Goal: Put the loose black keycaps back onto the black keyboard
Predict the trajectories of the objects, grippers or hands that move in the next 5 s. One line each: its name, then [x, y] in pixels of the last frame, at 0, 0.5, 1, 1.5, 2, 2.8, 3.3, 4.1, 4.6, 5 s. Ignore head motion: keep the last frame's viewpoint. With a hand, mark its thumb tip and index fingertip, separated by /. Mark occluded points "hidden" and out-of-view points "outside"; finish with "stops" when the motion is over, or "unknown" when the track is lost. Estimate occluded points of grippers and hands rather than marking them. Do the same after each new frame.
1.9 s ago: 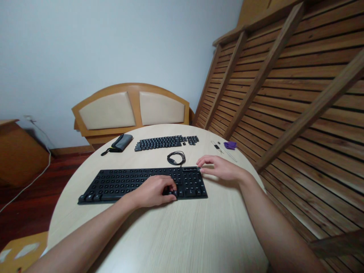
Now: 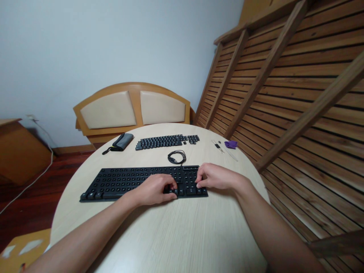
small black keycap: hidden hidden hidden hidden hidden [199, 152] [194, 169] [193, 182] stops
right hand: [198, 188]/[198, 188] [198, 188]/[198, 188] [198, 187]/[198, 188] [199, 187]/[198, 189] [198, 153]/[197, 151] [200, 153]/[199, 152] [195, 170]/[193, 170] [196, 186]/[195, 185] stops

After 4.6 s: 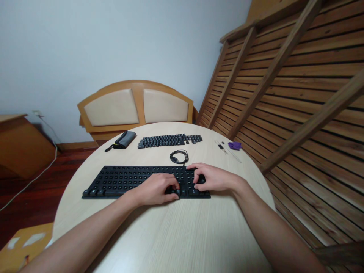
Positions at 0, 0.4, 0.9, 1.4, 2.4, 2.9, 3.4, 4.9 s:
small black keycap: hidden hidden hidden hidden [195, 150] [195, 157] [199, 157] [188, 184]
right hand: [198, 188]/[197, 187] [197, 188]/[197, 187] [196, 188]/[196, 187] [193, 173]/[196, 177] [195, 152]/[193, 149] [198, 160]/[195, 154] [197, 160]/[194, 157] [189, 187]/[188, 186]

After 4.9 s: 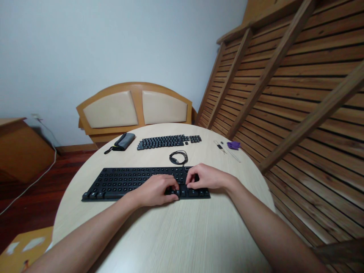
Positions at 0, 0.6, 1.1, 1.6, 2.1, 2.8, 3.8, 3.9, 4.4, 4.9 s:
black wired keyboard: [147, 184] [147, 184] [147, 184] [147, 184] [147, 184] [147, 184] [147, 184] [147, 184] [147, 184] [156, 183]
right hand: [189, 188]/[187, 187] [188, 185]/[186, 185] [188, 186]/[181, 168] [188, 186]/[181, 168] [188, 186]/[182, 166] [187, 186]/[182, 166] [187, 185]/[181, 167] [187, 185]/[181, 167] [189, 186]/[180, 169] [197, 186]/[188, 166]

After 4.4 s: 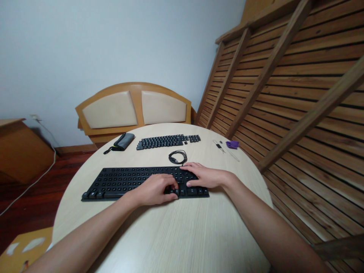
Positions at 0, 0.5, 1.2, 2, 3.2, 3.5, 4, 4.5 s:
black wired keyboard: [147, 183] [156, 183] [169, 183] stops
small black keycap: [186, 143] [186, 143] [186, 143] [188, 150] [199, 182] [199, 182] [195, 181] [195, 182]
left hand: [176, 197]/[176, 191] [177, 196]/[179, 185] [177, 201]/[182, 176] stops
right hand: [188, 185]/[180, 169] [196, 185]/[188, 166] [191, 148]/[188, 143] [189, 149]/[189, 149] [203, 187]/[201, 187] [203, 187]/[202, 189] [201, 186]/[195, 185] [202, 187]/[196, 187]

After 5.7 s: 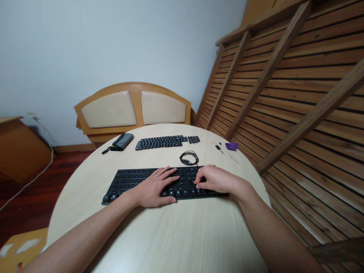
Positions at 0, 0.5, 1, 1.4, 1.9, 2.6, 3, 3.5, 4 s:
black wired keyboard: [167, 184] [167, 184] [167, 184] [168, 183] [183, 178] [181, 177] [181, 177] [180, 178] [177, 179]
long black keycap: [177, 145] [177, 145] [177, 145] [177, 145] [177, 145] [177, 145] [179, 152] [188, 172] [191, 178]
right hand: [198, 187]/[195, 187] [198, 187]/[195, 188] [199, 188]/[196, 187] [201, 184]/[199, 187] [203, 162]/[203, 165] [179, 150]/[179, 145] [181, 153]/[180, 151] [190, 173]/[188, 173] [194, 179]/[191, 180]

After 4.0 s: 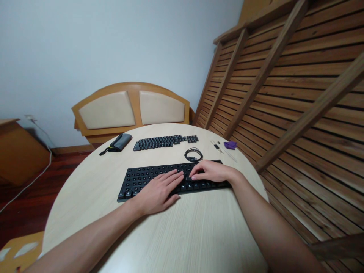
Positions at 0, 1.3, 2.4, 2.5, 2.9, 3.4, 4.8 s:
left hand: [179, 197]/[186, 177] [179, 195]/[187, 181] [178, 195]/[187, 182] [178, 195]/[187, 182] [179, 195]/[188, 182] [179, 195]/[187, 183] [135, 157]/[139, 147]

